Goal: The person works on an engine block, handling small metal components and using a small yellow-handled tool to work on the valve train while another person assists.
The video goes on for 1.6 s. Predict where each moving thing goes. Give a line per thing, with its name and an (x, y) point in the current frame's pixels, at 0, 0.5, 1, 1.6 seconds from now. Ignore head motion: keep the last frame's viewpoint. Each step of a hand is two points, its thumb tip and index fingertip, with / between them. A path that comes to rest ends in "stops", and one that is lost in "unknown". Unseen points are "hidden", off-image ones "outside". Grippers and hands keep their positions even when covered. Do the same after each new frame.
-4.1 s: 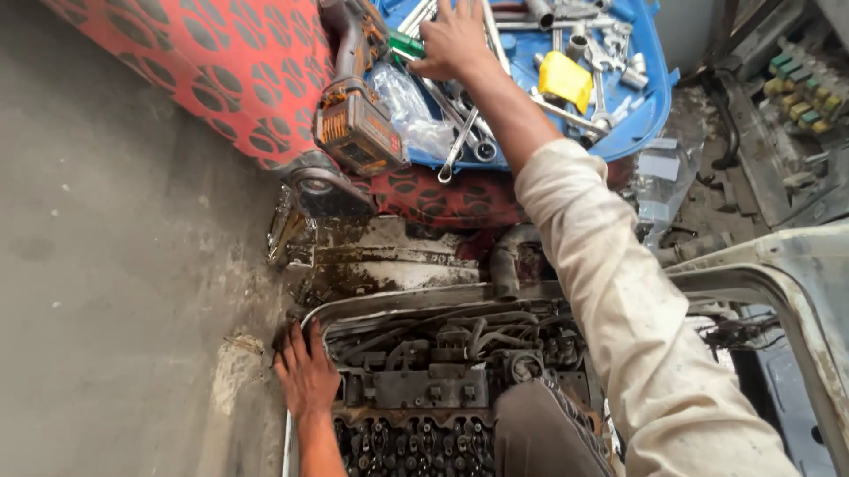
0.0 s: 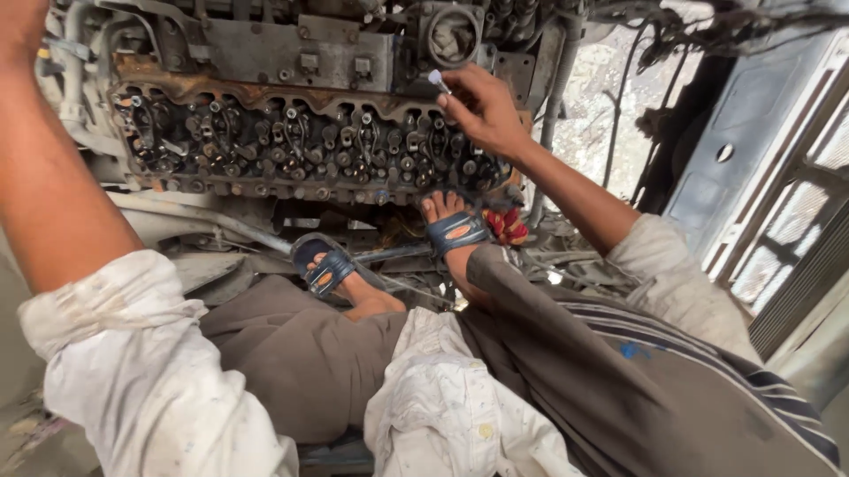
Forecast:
small metal part with pale blue tip: (438, 81) (470, 104) (490, 121) (493, 185)
right hand: (441, 100)/(438, 81) (471, 113)/(468, 105) (490, 132)/(486, 117) (507, 197)/(492, 187)

